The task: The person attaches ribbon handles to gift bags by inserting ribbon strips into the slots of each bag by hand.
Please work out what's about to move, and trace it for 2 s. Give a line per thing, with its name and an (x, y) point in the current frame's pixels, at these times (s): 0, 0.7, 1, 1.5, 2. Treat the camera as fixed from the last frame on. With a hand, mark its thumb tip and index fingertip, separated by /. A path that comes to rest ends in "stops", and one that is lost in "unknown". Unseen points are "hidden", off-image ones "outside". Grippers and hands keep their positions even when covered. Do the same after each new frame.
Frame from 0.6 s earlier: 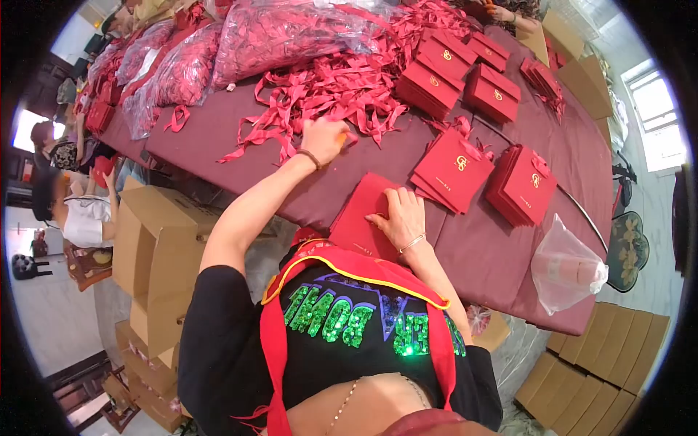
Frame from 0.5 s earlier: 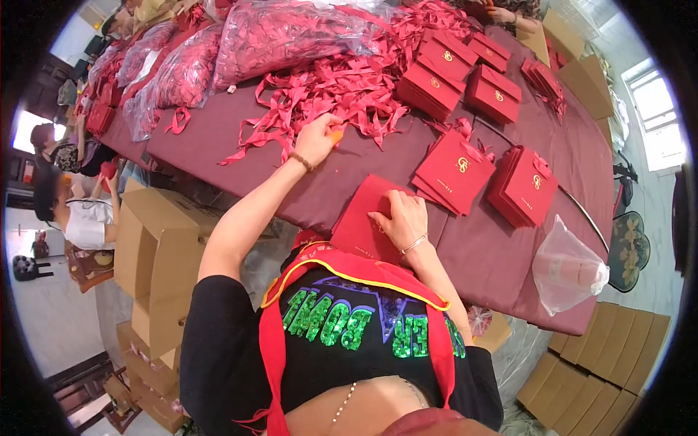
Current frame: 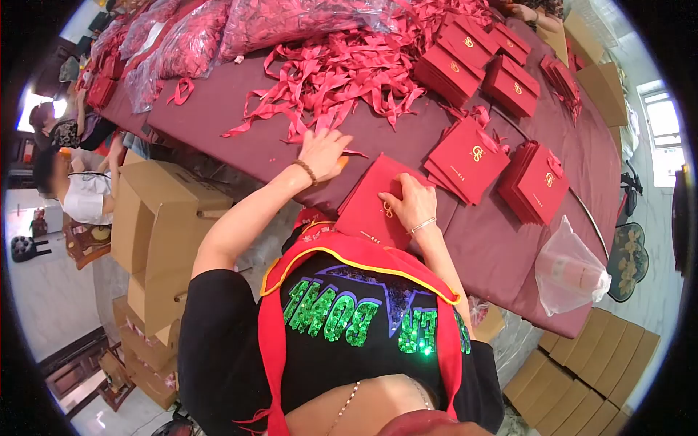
red ribbon strip: (323, 147) (321, 171) (326, 170) (331, 172) (335, 158)
left hand: (343, 158)/(347, 142) (370, 190)/(371, 184) (372, 191)/(372, 186) (378, 193)/(376, 188) (375, 194)/(376, 190)

